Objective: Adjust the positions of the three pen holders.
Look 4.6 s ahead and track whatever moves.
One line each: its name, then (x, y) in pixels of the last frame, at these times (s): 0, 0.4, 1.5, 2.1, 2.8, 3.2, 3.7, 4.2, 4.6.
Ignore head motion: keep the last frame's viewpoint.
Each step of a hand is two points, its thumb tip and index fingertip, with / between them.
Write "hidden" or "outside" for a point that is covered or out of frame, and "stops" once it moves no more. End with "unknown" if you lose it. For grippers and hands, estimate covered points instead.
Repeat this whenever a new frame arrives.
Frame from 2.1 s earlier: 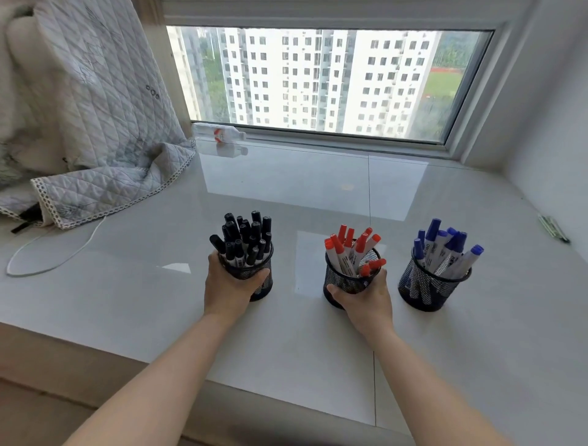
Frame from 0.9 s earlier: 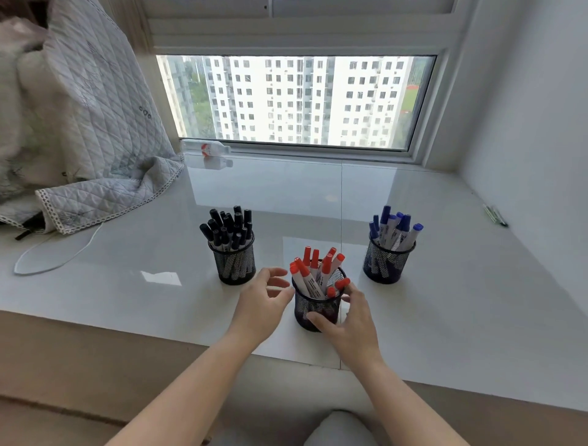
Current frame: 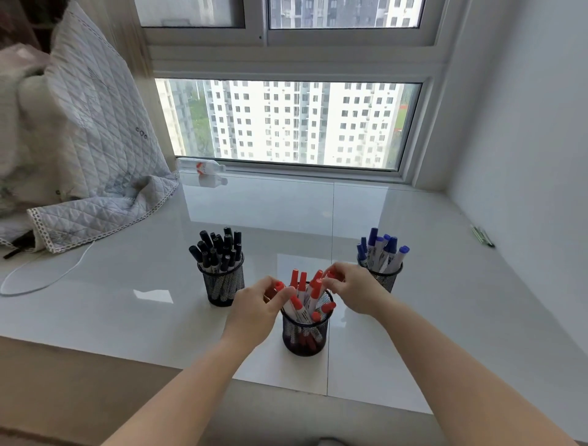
red-capped white marker: (288, 303) (249, 253) (257, 270) (281, 295) hidden hidden hidden hidden hidden
red-capped white marker: (321, 288) (344, 250) (343, 271) (336, 278) (316, 301) hidden hidden hidden hidden
red-capped white marker: hidden hidden hidden hidden hidden (282, 295) (284, 292) (257, 236) (230, 250)
left hand: (294, 284)/(285, 293) (225, 230)/(231, 249) (277, 283)/(276, 282) (283, 283)/(275, 279) (281, 298)/(285, 280) (284, 291)/(287, 287) (281, 280)/(282, 282) (238, 256)/(246, 255) (258, 258)/(260, 253)
right hand: (320, 277)/(321, 277) (355, 219)/(354, 227) (323, 288)/(323, 284) (332, 267)/(345, 241) (305, 304)/(318, 270) (290, 337)/(313, 290) (284, 325)/(309, 290) stops

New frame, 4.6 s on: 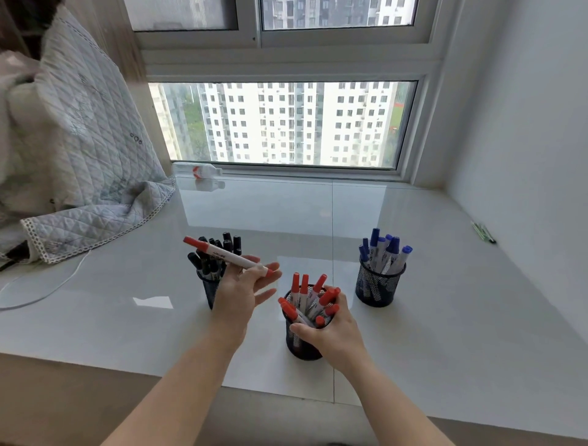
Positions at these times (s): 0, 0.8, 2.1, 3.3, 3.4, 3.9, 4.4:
mesh holder with red markers: (309, 329) (310, 329) (304, 305) (299, 291) stops
mesh holder with blue markers: (379, 280) (379, 280) (379, 280) (374, 333) (375, 341) (376, 346) (376, 346)
red-capped white marker: (230, 257) (284, 283) hidden hidden hidden hidden hidden
left hand: (259, 264)/(261, 259) (295, 290)/(289, 291) (318, 322)/(291, 291) (293, 326)/(291, 316) (308, 323)/(309, 316) (370, 286)/(369, 276) (384, 291)/(376, 280)
right hand: (288, 328)/(313, 294) (287, 326)/(317, 295) (372, 298)/(401, 288) (349, 342)/(380, 323) (348, 349)/(380, 327) (399, 313)/(414, 297) (392, 303)/(407, 322)

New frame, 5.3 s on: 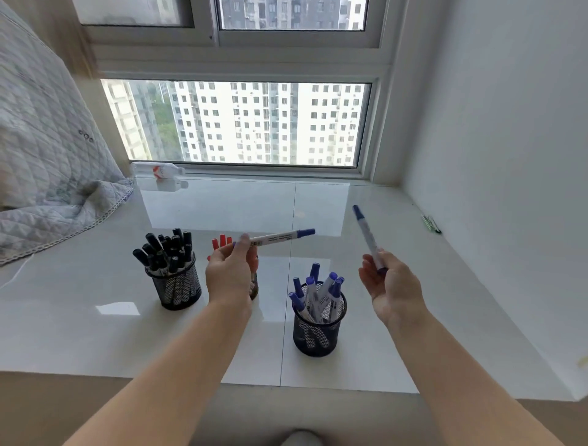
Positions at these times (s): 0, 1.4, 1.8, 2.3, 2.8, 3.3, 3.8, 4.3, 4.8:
blue-capped white marker: (275, 238) (286, 284) (296, 294) hidden hidden hidden hidden hidden hidden
blue-capped white marker: (369, 237) (340, 299) (335, 305) hidden hidden hidden hidden hidden hidden
blue-capped white marker: hidden hidden hidden hidden (307, 293) (309, 292) (282, 247) (270, 242) (263, 244)
blue-capped white marker: hidden hidden (323, 291) (323, 291) (324, 291) (322, 282) (354, 233) (366, 221) (352, 257)
left hand: (244, 232)/(242, 239) (309, 291)/(272, 249) (308, 294)/(292, 261) (309, 312)/(310, 299) (311, 279)/(302, 265) (316, 275)/(308, 271) (255, 238)/(256, 242) (283, 255)/(285, 247) (277, 249)/(285, 253)
right hand: (376, 251)/(371, 252) (339, 292)/(341, 266) (339, 288)/(335, 266) (340, 286)/(334, 268) (328, 272)/(328, 265) (325, 262)/(327, 265) (381, 226)/(379, 233) (358, 239)/(351, 232) (340, 265)/(336, 269)

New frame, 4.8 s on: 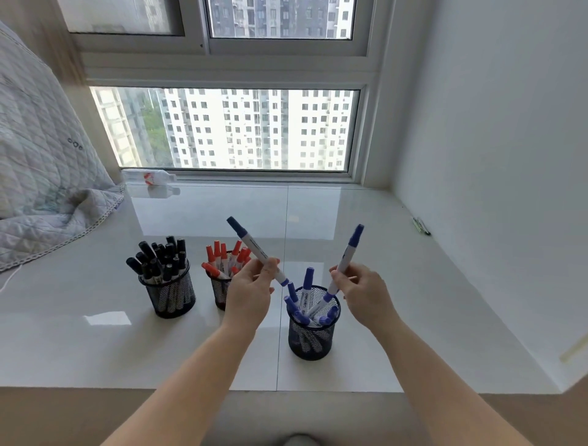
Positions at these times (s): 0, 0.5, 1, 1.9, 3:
mesh holder with blue markers: (312, 329) (312, 329) (312, 329) (312, 328) (298, 299)
blue-capped white marker: (257, 250) (273, 266) (284, 274) (304, 305) hidden
blue-capped white marker: (345, 261) (335, 295) (324, 304) (321, 308) hidden
left hand: (271, 254)/(279, 259) (288, 264)/(287, 268) (291, 270)/(270, 247) (303, 273)/(305, 291) (255, 340)/(247, 317)
right hand: (333, 269)/(329, 272) (336, 287)/(338, 283) (334, 291)/(325, 275) (315, 336)/(323, 283) (283, 311)/(309, 286)

